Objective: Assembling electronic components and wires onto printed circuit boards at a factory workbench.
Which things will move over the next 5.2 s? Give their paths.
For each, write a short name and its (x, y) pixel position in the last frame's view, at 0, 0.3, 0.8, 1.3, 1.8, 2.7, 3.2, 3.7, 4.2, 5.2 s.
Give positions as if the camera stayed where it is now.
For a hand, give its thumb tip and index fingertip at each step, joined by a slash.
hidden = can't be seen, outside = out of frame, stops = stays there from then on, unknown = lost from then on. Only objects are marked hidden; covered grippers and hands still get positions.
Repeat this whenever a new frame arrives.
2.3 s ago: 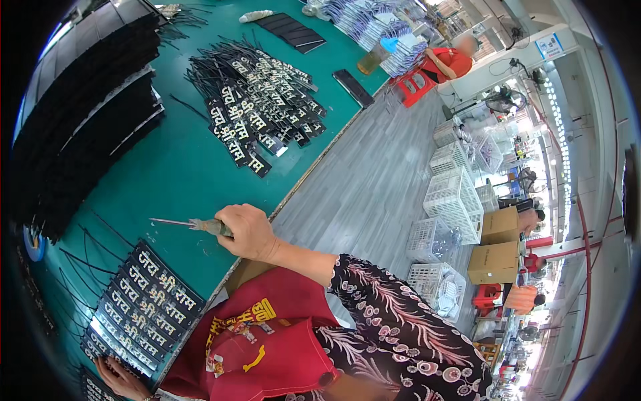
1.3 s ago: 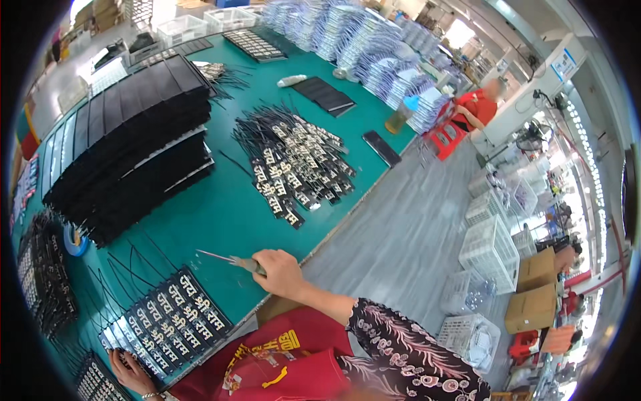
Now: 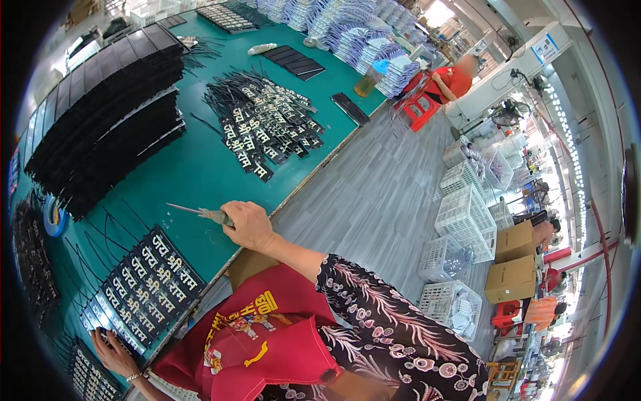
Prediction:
screwdriver with green handle: (205, 213) (229, 223) (241, 229) (233, 233) (232, 221) (171, 258) (122, 305) (85, 372) (84, 376) (115, 331)
black panel filled with lettered boards: (142, 291) (142, 291) (142, 291) (142, 291) (154, 317) (144, 342) (130, 384) outside stops
left hand: (105, 333)/(95, 331) (120, 348)/(108, 344) (132, 355)/(119, 352) (127, 355)/(115, 352) (127, 369)/(114, 368) (136, 387)/(128, 386) outside unknown
right hand: (226, 222)/(225, 212) (250, 231)/(250, 221) (262, 235)/(263, 226) (256, 241)/(256, 231) (238, 241)/(243, 235) (180, 280)/(182, 270) (148, 329)/(142, 313) (105, 385)/(103, 379) (102, 388)/(99, 381) (132, 345)/(127, 336)

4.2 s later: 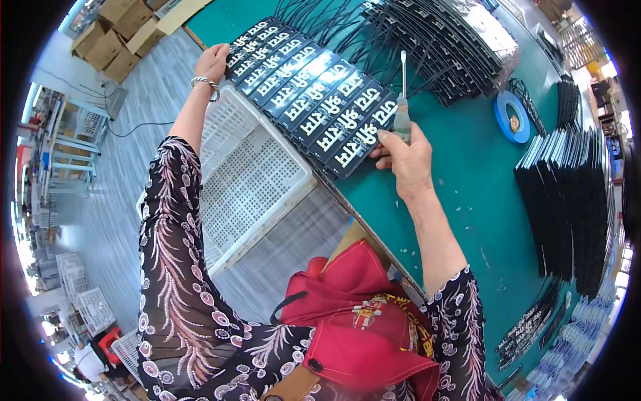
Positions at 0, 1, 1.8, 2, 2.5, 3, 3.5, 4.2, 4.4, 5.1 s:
screwdriver with green handle: (403, 102) (476, 229) (531, 346) (531, 361) (527, 367) (508, 379) (527, 351) (505, 343) (485, 334) (495, 292)
black panel filled with lettered boards: (309, 92) (323, 148) stops
black slotted plastic panel: hidden hidden hidden hidden hidden (485, 374) (485, 366) (472, 345) (463, 345) (450, 302)
lettered circuit strip with wire: hidden hidden hidden hidden hidden hidden hidden (488, 327) (464, 319) (461, 283)
left hand: (228, 46)/(225, 46) (351, 71)/(326, 43) unknown
right hand: (382, 132)/(384, 125) (458, 248)/(465, 241) (516, 353)/(519, 352) (519, 367)/(521, 365) (516, 373)/(517, 370) (499, 380)/(500, 378) (520, 359)/(522, 358) (487, 347)/(494, 339) (462, 343)/(470, 335) (474, 301)/(492, 287)

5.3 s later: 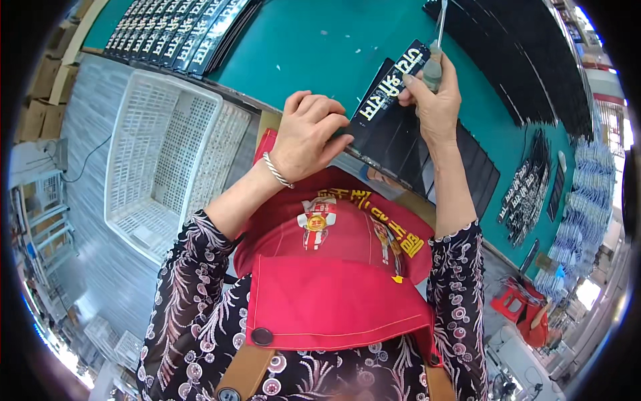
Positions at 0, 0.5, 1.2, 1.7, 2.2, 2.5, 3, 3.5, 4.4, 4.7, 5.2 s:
screwdriver with green handle: (436, 50) (401, 57) (445, 79) (446, 72) (437, 60) (432, 38) (506, 99) (576, 169) (478, 76) (472, 76) (470, 90)
black slotted plastic panel: (413, 145) (427, 141) stops
lettered circuit strip with wire: (391, 85) (372, 102) (400, 67) (404, 51) (395, 49) (393, 47) (405, 53) stops
lettered circuit strip with wire: hidden hidden hidden hidden hidden hidden hidden hidden (420, 108) (413, 115) (408, 120)
left hand: (345, 137)/(345, 125) (349, 141)/(355, 128) (406, 115)/(413, 86) (415, 84)/(426, 54) (407, 82)/(421, 47) (403, 77)/(411, 38) (438, 73)/(456, 53) (476, 103)/(490, 86) (436, 99)/(435, 76) (433, 99)/(434, 71) (431, 106)/(439, 94)
right hand: (406, 74)/(426, 49) (393, 89)/(399, 67) (447, 115)/(453, 87) (460, 102)/(462, 80) (456, 90)/(450, 69) (453, 49)/(448, 43) (521, 128)/(518, 116) (567, 181)/(573, 186) (452, 104)/(462, 72) (447, 104)/(453, 76) (466, 120)/(473, 97)

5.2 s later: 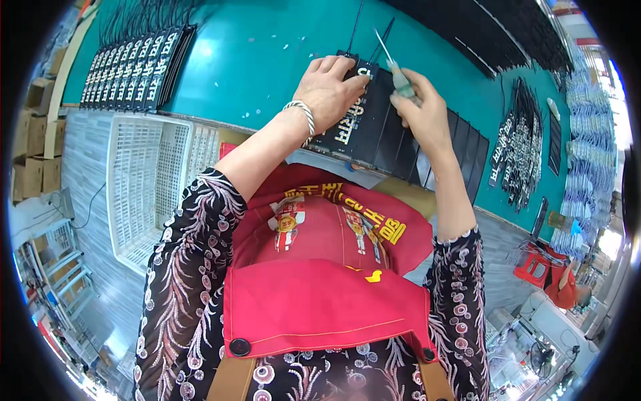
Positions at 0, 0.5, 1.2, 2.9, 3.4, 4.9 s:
screwdriver with green handle: (394, 66) (404, 86) (387, 41) (508, 81) (393, 54) (403, 57)
lettered circuit strip with wire: (354, 110) (352, 112) (351, 106) (333, 122) stops
lettered circuit strip with wire: hidden hidden hidden (463, 99) (365, 99) (356, 117)
left hand: (360, 92)/(365, 79) (366, 87)/(375, 66) (356, 71)/(364, 42) (365, 89)/(364, 64) (360, 93)/(358, 54) (371, 83)/(381, 50)
right hand: (394, 96)/(401, 72) (417, 115)/(419, 95) (409, 54)/(403, 45) (482, 91)/(494, 77) (377, 87)/(383, 57) (421, 76)/(419, 62)

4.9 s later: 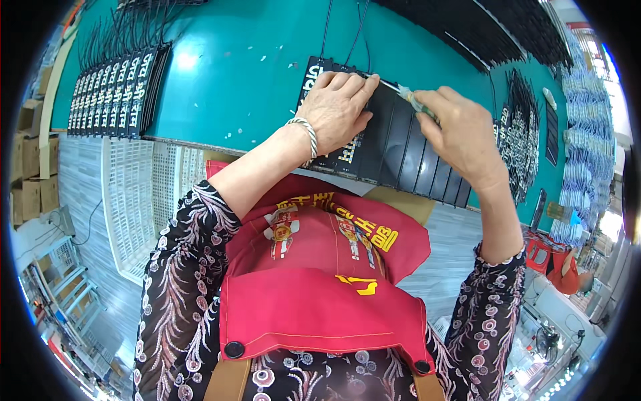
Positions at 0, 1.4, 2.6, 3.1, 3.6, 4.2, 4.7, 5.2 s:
screwdriver with green handle: (404, 92) (539, 104) (524, 57) (463, 68) (472, 79) (444, 40) (471, 51) (486, 57)
lettered circuit strip with wire: (351, 142) (373, 135) stops
lettered circuit strip with wire: hidden (529, 137) (510, 125) (459, 133) (457, 137) (449, 136) (461, 129) (461, 129)
left hand: (367, 116)/(378, 78) (436, 73)/(438, 48) (491, 101)/(473, 57) (447, 119)/(454, 100) (446, 121)/(447, 98) (448, 130)/(444, 97) (449, 139)/(456, 81) (443, 135)/(458, 80)
right hand: (423, 115)/(421, 98) (533, 122)/(537, 122) (509, 93)/(503, 59) (464, 107)/(457, 83) (465, 114)/(469, 105) (446, 69)/(454, 54) (463, 55)/(470, 46) (472, 59)/(476, 54)

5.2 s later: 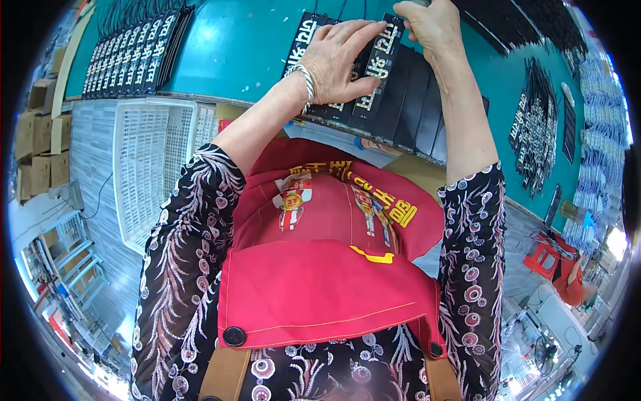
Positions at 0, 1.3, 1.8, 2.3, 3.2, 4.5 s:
screwdriver with green handle: (421, 3) (433, 11) (441, 61) (434, 49) (422, 12) (546, 104)
lettered circuit strip with wire: (379, 65) (377, 73) (378, 81) (380, 80) (370, 70) (397, 94)
left hand: (375, 81)/(384, 24) (384, 72)/(381, 39) (395, 67)/(395, 42) (401, 59)/(411, 26) (388, 45)/(396, 8) (422, 62)/(427, 34)
right hand: (402, 5)/(409, 2) (429, 40)/(439, 28) (448, 90)/(453, 67) (449, 77)/(447, 55) (444, 19)/(437, 16) (539, 112)/(544, 112)

